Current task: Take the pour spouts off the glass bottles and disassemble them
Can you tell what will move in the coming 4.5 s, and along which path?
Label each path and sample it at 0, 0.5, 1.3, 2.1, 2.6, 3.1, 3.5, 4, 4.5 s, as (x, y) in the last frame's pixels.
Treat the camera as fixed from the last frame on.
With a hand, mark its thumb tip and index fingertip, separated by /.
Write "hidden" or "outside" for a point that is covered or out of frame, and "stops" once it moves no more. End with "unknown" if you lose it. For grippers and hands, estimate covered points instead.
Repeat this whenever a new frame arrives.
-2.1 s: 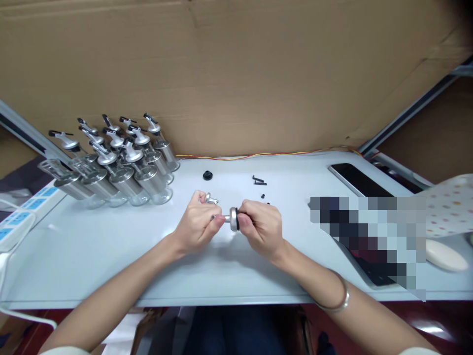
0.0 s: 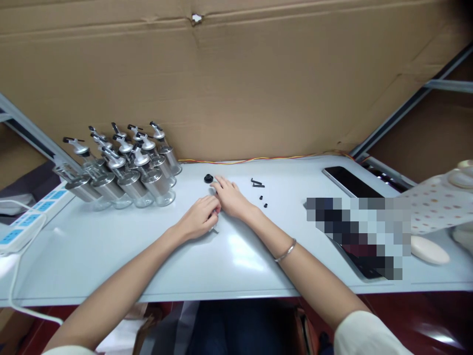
glass bottle with steel sleeve: (157, 185) (157, 185) (157, 185) (162, 198) (182, 206) (211, 233) (210, 234) (209, 238) (206, 239)
silver spout body: (140, 158) (140, 158) (140, 158) (145, 169) (169, 178) (205, 199) (205, 201) (207, 205) (211, 214)
black spout lever: (136, 148) (136, 148) (136, 148) (136, 161) (161, 170) (203, 190) (204, 191) (211, 196) (220, 213)
left hand: (216, 213)/(218, 217) (220, 215)/(223, 222) (133, 163)/(128, 156) (158, 170)/(137, 170) (167, 177)/(167, 168) (204, 207)/(214, 198) (208, 208)/(216, 198) (209, 216)/(217, 209) (209, 229)/(218, 215)
right hand: (216, 193)/(210, 185) (211, 190)/(204, 180) (207, 179)/(203, 174) (226, 177)/(219, 172) (223, 185)/(218, 174) (206, 208)/(196, 177) (209, 205)/(193, 198) (213, 213)/(199, 202) (214, 237)/(205, 205)

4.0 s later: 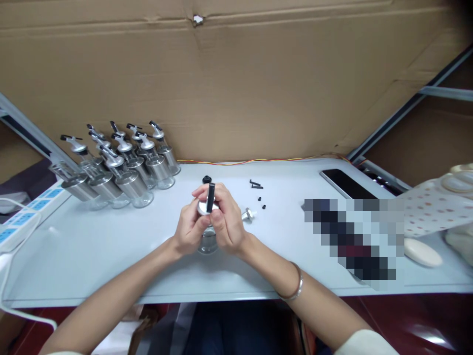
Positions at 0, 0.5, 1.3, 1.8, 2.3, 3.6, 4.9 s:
glass bottle with steel sleeve: (208, 239) (205, 240) (179, 205) (161, 190) (156, 185) stops
silver spout body: (206, 206) (211, 215) (242, 182) (254, 193) (243, 202) (220, 212) (225, 228)
black rubber stopper: hidden hidden (248, 188) (260, 203) (250, 211) (215, 216) (220, 233)
black spout lever: (211, 197) (221, 214) (241, 174) (250, 184) (241, 197) (228, 203) hidden
left hand: (208, 217)/(216, 210) (209, 230)/(217, 216) (172, 177)/(177, 178) (164, 169)/(149, 159) (175, 181)/(163, 169) (228, 220)/(223, 205) (234, 230)/(226, 223)
right hand: (213, 214)/(199, 203) (213, 238)/(205, 206) (226, 184)/(240, 180) (242, 197)/(250, 201) (235, 208)/(244, 209) (222, 208)/(222, 206) (226, 207)/(237, 220)

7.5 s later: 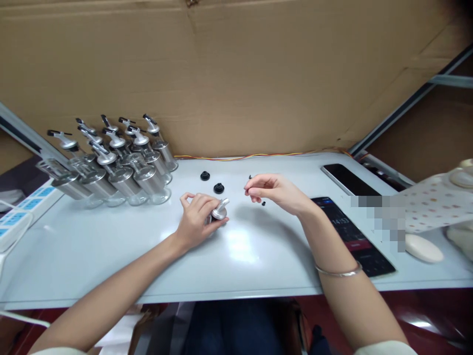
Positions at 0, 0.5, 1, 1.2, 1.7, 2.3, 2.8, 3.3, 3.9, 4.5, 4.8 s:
silver spout body: (220, 210) (220, 210) (220, 212) (220, 212) (228, 211) (231, 207) (219, 207) (222, 206) (227, 209) (232, 214) (232, 213)
black rubber stopper: (214, 217) (213, 217) (214, 219) (213, 218) (222, 215) (223, 208) (220, 215) (227, 207) (232, 208) (237, 210) (237, 209)
small black spout cap: (246, 191) (260, 184) (268, 209) (264, 210) (264, 207) hidden hidden hidden hidden hidden hidden
left hand: (227, 215)/(221, 207) (227, 216)/(221, 208) (227, 217)/(221, 208) (226, 216)/(221, 209) (230, 217)/(228, 206) (225, 216)/(224, 204) (222, 216)/(218, 210) (217, 214)/(225, 200) (219, 214)/(225, 209) (227, 223)/(230, 216) (227, 220)/(228, 214)
right hand: (247, 191)/(245, 191) (257, 185)/(264, 188) (269, 211)/(274, 207) (268, 211)/(272, 207) (250, 194)/(257, 194) (230, 208)/(238, 220) (222, 212)/(233, 213) (226, 200)/(226, 202) (227, 199)/(232, 206) (233, 206)/(236, 209) (230, 201)/(233, 209)

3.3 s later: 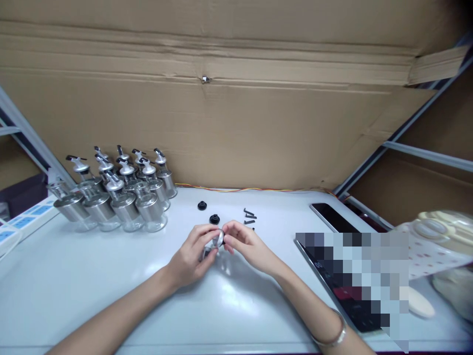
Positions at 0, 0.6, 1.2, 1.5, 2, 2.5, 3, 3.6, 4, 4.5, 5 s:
silver spout body: (218, 240) (223, 243) (227, 248) (227, 247) (227, 248) (233, 257) (227, 253) (230, 257) (202, 229) (195, 219) (197, 241)
black rubber stopper: (223, 241) (228, 242) (231, 245) (232, 244) (230, 247) (238, 258) (233, 251) (237, 259) (238, 231) (228, 224) (224, 216)
left hand: (212, 247)/(221, 234) (215, 248)/(221, 243) (223, 258)/(225, 251) (223, 254)/(224, 248) (223, 252)/(218, 256) (227, 252)/(216, 272) (226, 266)/(217, 263) (222, 248)/(209, 274) (196, 222)/(189, 241) (195, 218)/(189, 226) (194, 234)/(192, 239)
right hand: (223, 234)/(222, 235) (223, 233)/(227, 240) (228, 240)/(231, 244) (226, 235)/(228, 243) (225, 230)/(239, 250) (240, 248)/(245, 267) (228, 234)/(237, 255) (240, 257)/(239, 267) (242, 239)/(237, 232) (234, 228)/(226, 221) (229, 218)/(222, 213)

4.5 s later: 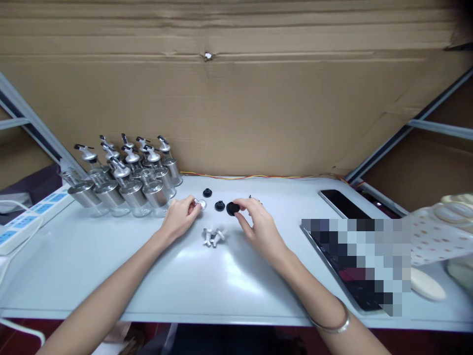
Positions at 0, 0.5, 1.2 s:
silver spout body: (201, 205) (203, 225) (203, 220)
black rubber stopper: (233, 208) (229, 202) (226, 199)
left hand: (200, 204)/(195, 211) (199, 219)/(198, 224) (210, 219)/(214, 212)
right hand: (239, 213)/(231, 205) (234, 204)/(227, 199) (238, 307)/(227, 298)

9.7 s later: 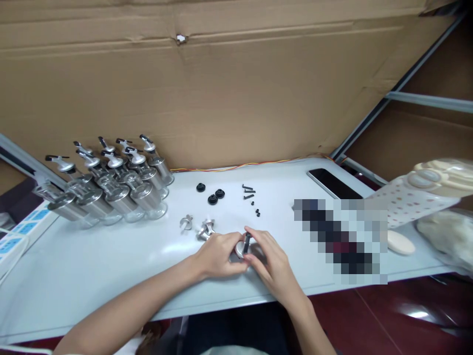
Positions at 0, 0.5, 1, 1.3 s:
silver pour spout with stopper: (242, 248) (243, 259) (245, 267) (245, 267)
black spout lever: (247, 243) (245, 248) (264, 237) (261, 176)
left hand: (244, 260)/(241, 252) (245, 266)/(235, 263) (250, 270)/(245, 261) (250, 269)/(245, 263)
right hand: (245, 252)/(242, 228) (248, 249)/(239, 245) (265, 228)/(260, 235) (264, 178)/(260, 178)

